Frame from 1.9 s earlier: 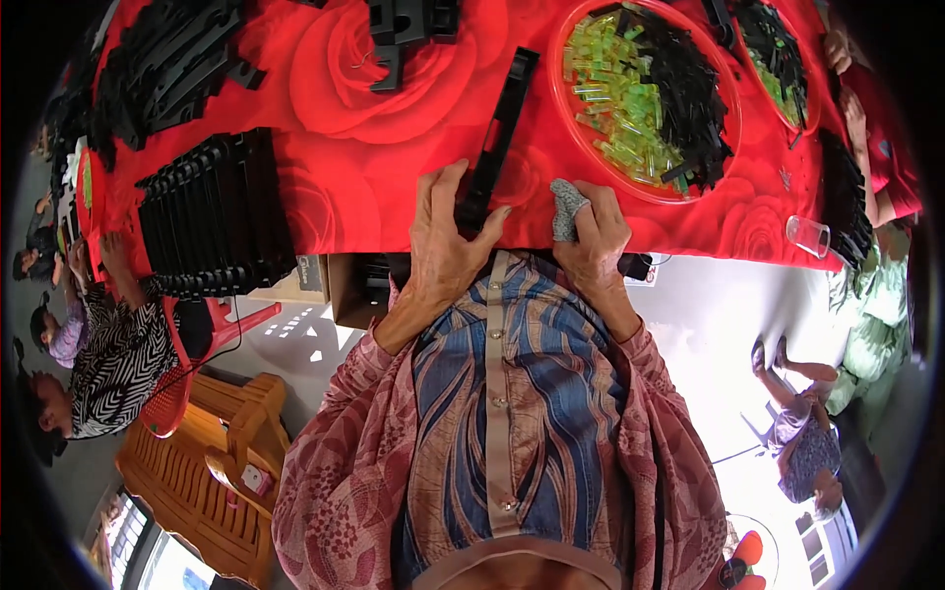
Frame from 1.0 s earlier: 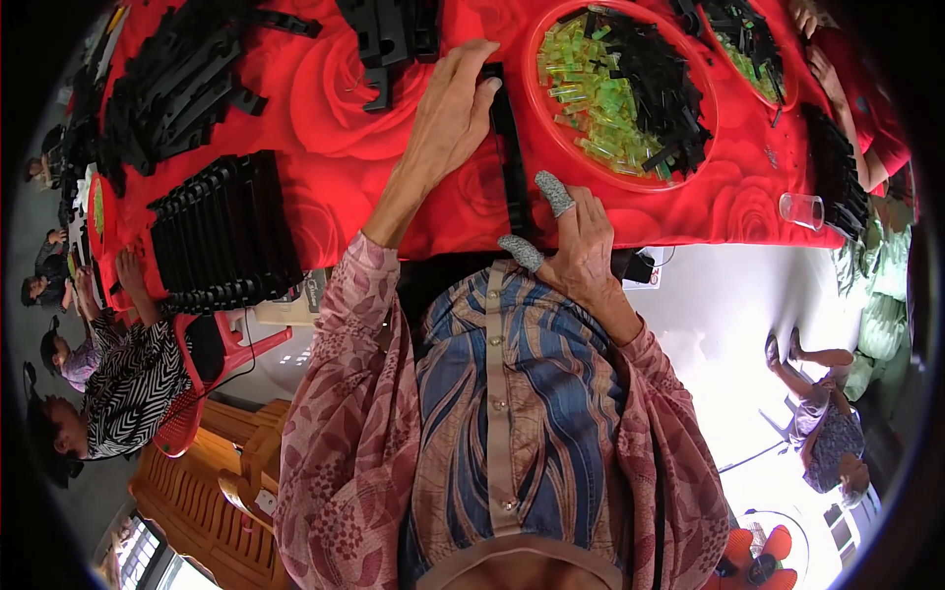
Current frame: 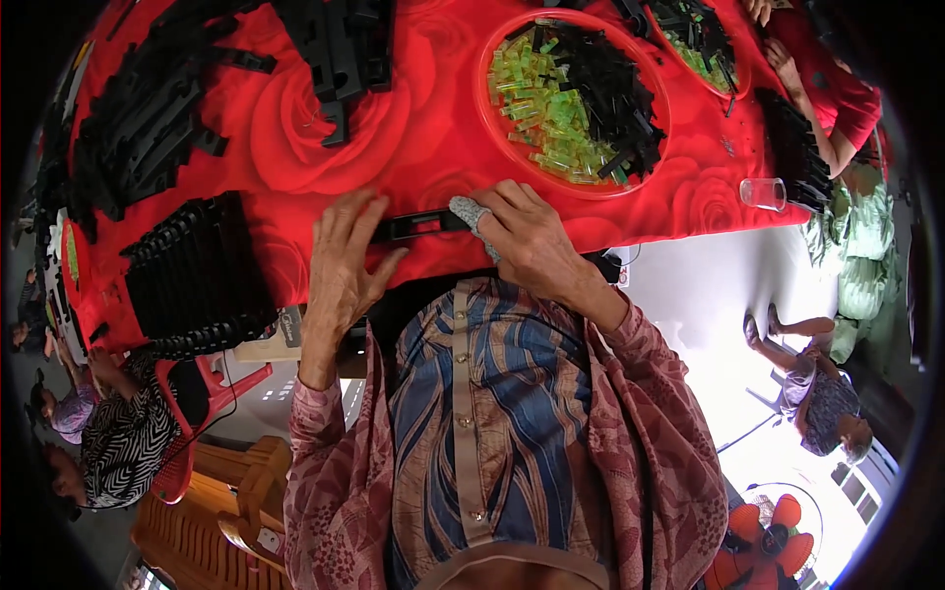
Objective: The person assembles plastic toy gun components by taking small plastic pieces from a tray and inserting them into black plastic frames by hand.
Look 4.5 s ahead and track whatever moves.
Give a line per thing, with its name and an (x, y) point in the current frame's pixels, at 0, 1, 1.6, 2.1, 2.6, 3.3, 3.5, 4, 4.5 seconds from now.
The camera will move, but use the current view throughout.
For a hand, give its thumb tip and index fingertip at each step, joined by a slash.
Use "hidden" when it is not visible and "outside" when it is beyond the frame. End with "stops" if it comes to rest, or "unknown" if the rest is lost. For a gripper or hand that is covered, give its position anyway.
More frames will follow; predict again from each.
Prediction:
long black plastic frame: (425, 224) (439, 160) (460, 179) (436, 172) (442, 169) (443, 173) (444, 178) (452, 186) (438, 175)
small translucent green plastic piece: hidden hidden hidden hidden (505, 163) (446, 178) (445, 179) (463, 185) (452, 192)
left hand: (391, 246)/(376, 197) (450, 208)/(418, 191) (473, 261)/(434, 202) (421, 246)/(404, 201) (443, 221)/(415, 188) (433, 198)/(421, 177) (426, 194)/(436, 190) (437, 207)/(453, 198) (427, 205)/(430, 194)
right hand: (496, 239)/(474, 208) (569, 170)/(555, 151) (574, 168)/(556, 149) (572, 155)/(579, 144) (519, 154)/(521, 135) (457, 164)/(459, 147) (457, 169)/(458, 152) (474, 175)/(479, 155) (465, 191)/(470, 169)

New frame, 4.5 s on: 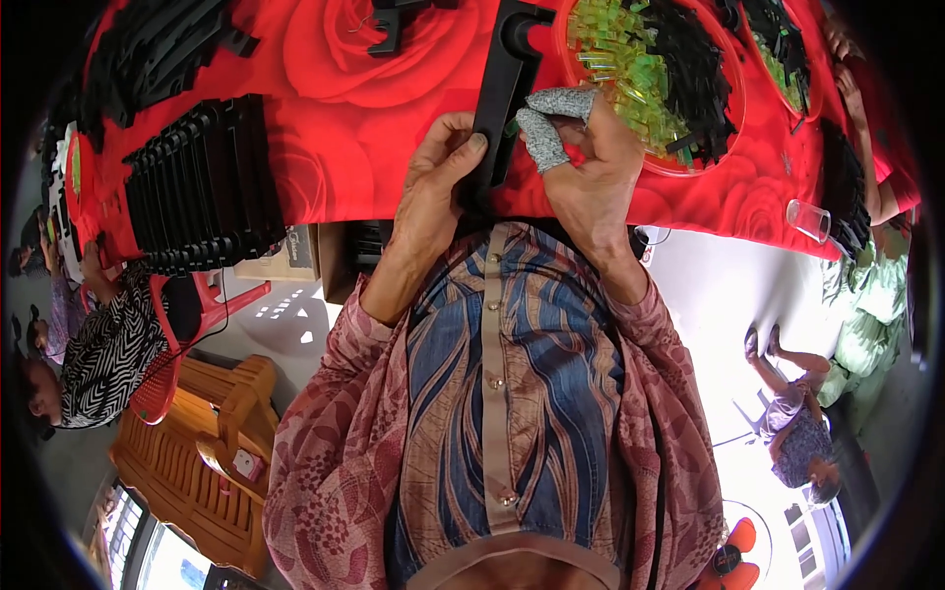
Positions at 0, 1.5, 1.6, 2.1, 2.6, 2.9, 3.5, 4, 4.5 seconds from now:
long black plastic frame: (499, 106) (486, 116) (482, 116) (486, 121) (493, 125) (499, 129) stops
left hand: (481, 136)/(486, 124) (459, 131)/(477, 121) (456, 130)/(474, 121) (462, 133)/(478, 134) (474, 131)/(489, 130) (480, 132)/(495, 134) (496, 132)/(513, 140) (500, 137)/(511, 141) (495, 138)/(504, 139)
right hand: (528, 128)/(539, 107) (515, 149)/(506, 102) (512, 149)/(503, 103) (509, 147)/(508, 111) (514, 166)/(517, 125) (515, 170)/(525, 134) (549, 150)/(543, 126) (532, 187)/(531, 162) (518, 196)/(519, 156)

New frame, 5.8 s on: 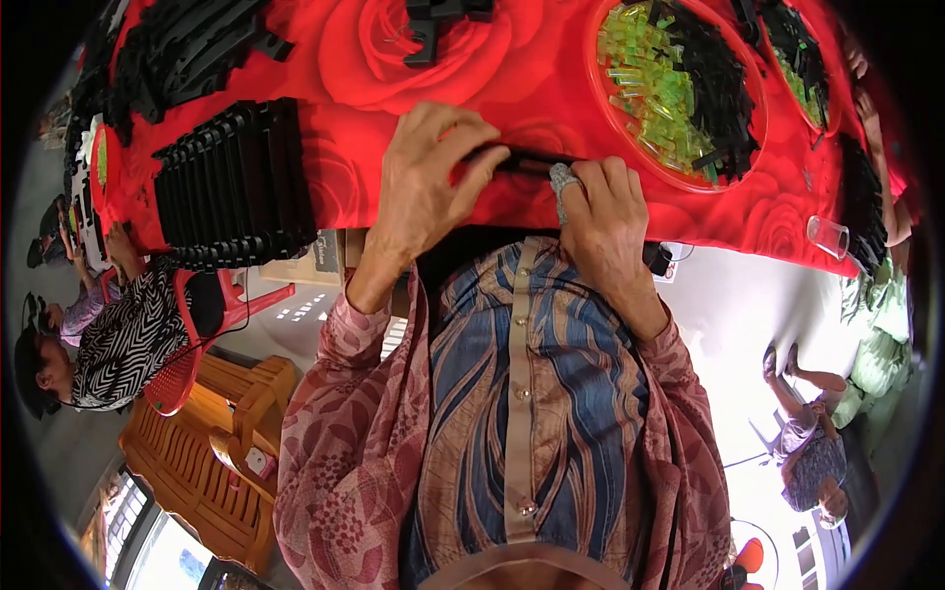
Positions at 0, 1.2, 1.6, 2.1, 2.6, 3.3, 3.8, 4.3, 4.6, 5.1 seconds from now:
long black plastic frame: (524, 161) (536, 166) (533, 164) (532, 159) (536, 157) (532, 164) (534, 163) (496, 118) (512, 121) (525, 124)
left hand: (500, 158)/(492, 133) (514, 188)/(528, 168) (506, 184)/(523, 166) (503, 183)/(518, 169) (509, 175)/(526, 159) (509, 188)/(517, 177) (502, 185)/(515, 168) (488, 147)/(485, 132) (508, 152)/(506, 135) (537, 168)/(530, 134)
right hand: (565, 205)/(566, 188) (571, 201)/(563, 171) (562, 198)/(557, 175) (552, 193)/(546, 169) (572, 188)/(568, 165) (568, 195)/(560, 173) (573, 196)/(582, 164) (713, 167)/(729, 152) (719, 170)/(724, 152) (670, 148)/(678, 132)

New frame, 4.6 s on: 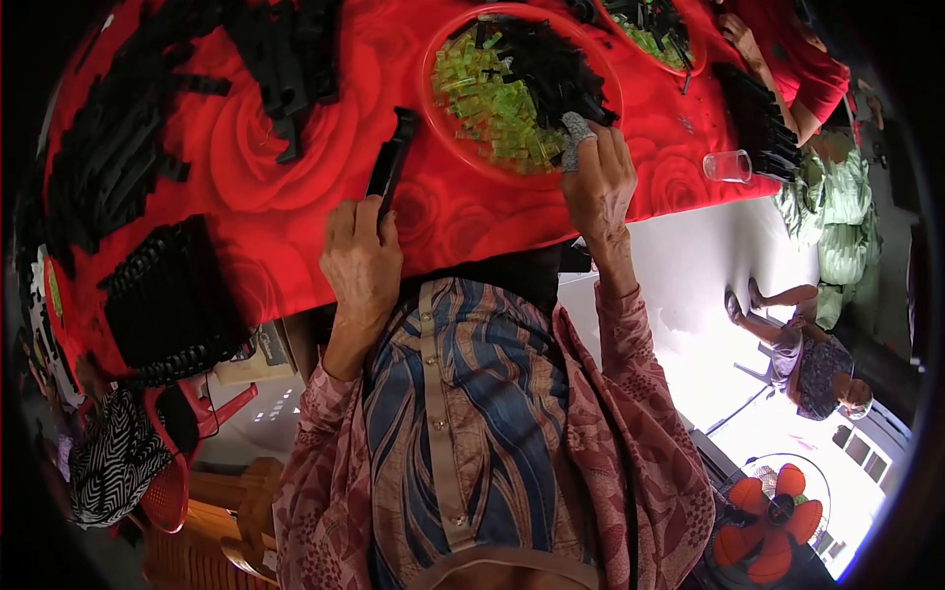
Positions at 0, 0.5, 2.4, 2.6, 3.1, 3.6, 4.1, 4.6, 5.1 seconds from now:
long black plastic frame: (380, 186) (381, 188) (390, 195) (375, 189) (377, 200) (378, 194) (381, 206) (378, 196) (379, 191)
small black plastic strip: hidden (475, 157) (406, 200) (398, 195) (384, 204) (375, 210) (381, 217) (373, 214) (375, 210)
left hand: (385, 214)/(376, 201) (404, 223)/(387, 196) (375, 229)/(365, 215) (358, 225)/(351, 205) (362, 240)/(357, 210) (361, 245)/(355, 211) (358, 247)/(358, 214) (359, 245)/(358, 205) (362, 242)/(365, 207)
right hand: (585, 157)/(581, 138) (512, 160)/(515, 142) (426, 184)/(429, 175) (414, 181)/(416, 175) (391, 182)/(394, 176) (404, 190)/(382, 188) (404, 190)/(390, 186) (385, 194)/(382, 189) (389, 191)/(388, 187)

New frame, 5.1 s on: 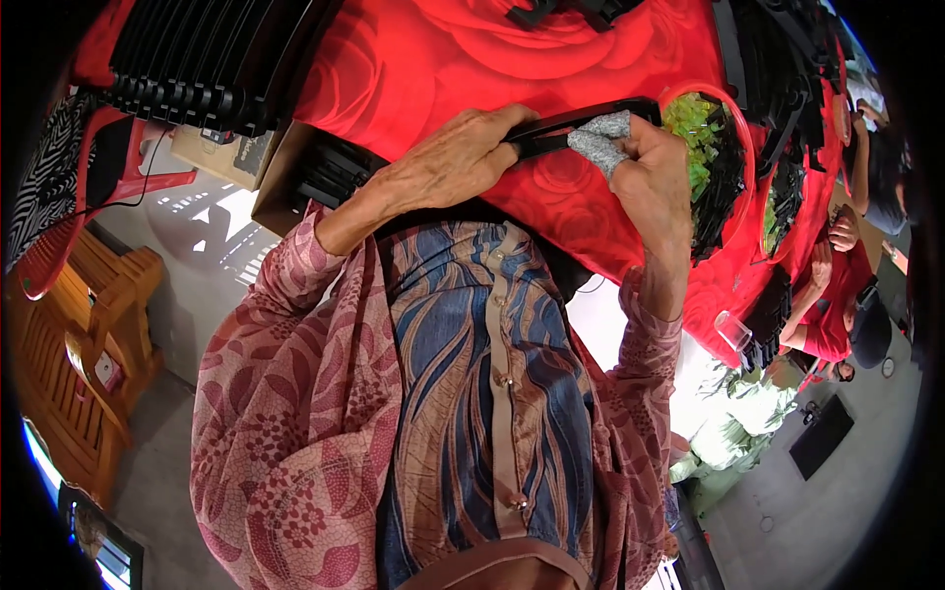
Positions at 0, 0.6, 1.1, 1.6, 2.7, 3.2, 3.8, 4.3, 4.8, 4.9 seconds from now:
long black plastic frame: (561, 130) (553, 138) (549, 127) (543, 119) (548, 105) (605, 122) (605, 139) stops
left hand: (509, 150)/(528, 124) (525, 153)/(528, 129) (515, 140)/(511, 125) (504, 141)/(506, 119) (515, 120)/(517, 113) (551, 134)/(548, 128) (559, 152)/(553, 154) (562, 151)/(556, 150) (574, 148)/(559, 150) (571, 151)/(557, 154)
right hand: (582, 144)/(580, 139) (583, 162)/(587, 156) (569, 144)/(577, 138) (557, 141)/(572, 145) (562, 113)/(576, 106) (661, 128)/(686, 99) (652, 119)/(670, 89) (645, 118)/(664, 86) (642, 123)/(664, 89) (640, 125)/(666, 90)

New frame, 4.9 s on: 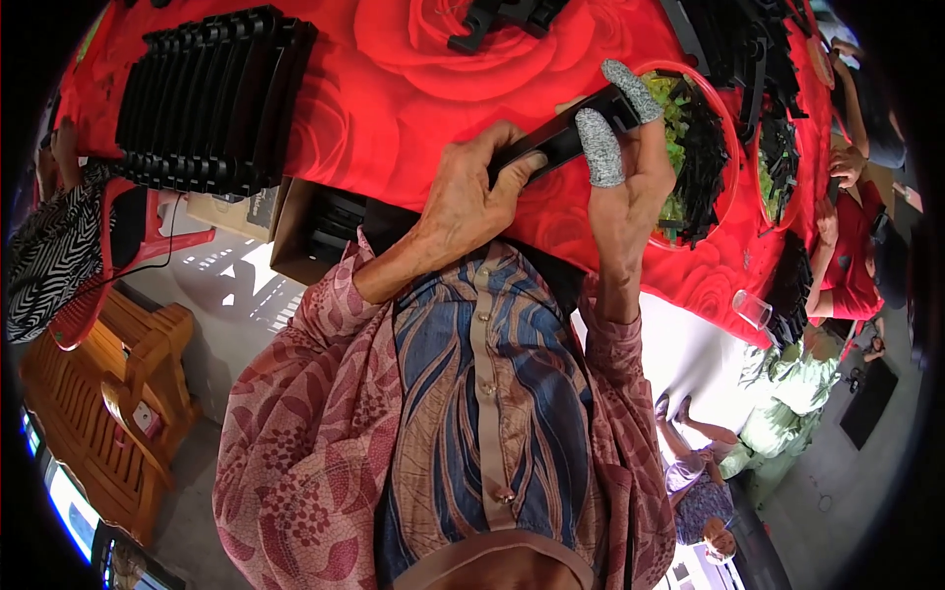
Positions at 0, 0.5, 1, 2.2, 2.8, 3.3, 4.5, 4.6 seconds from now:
long black plastic frame: (555, 140) (548, 149) (535, 156) (550, 131) (543, 107) (547, 107) (523, 72) (521, 75)
left hand: (532, 158)/(521, 164) (536, 163)/(525, 167) (524, 167)/(512, 181) (529, 146)/(523, 144) (527, 137)/(524, 112) (538, 136)/(526, 97) (510, 101)/(509, 105) (511, 105)/(512, 113)
right hand: (585, 118)/(605, 75) (575, 129)/(601, 82) (551, 142)/(582, 87) (567, 116)/(596, 80) (551, 141)/(533, 112) (557, 137)/(544, 104) (532, 105)/(525, 80) (531, 113)/(525, 86)

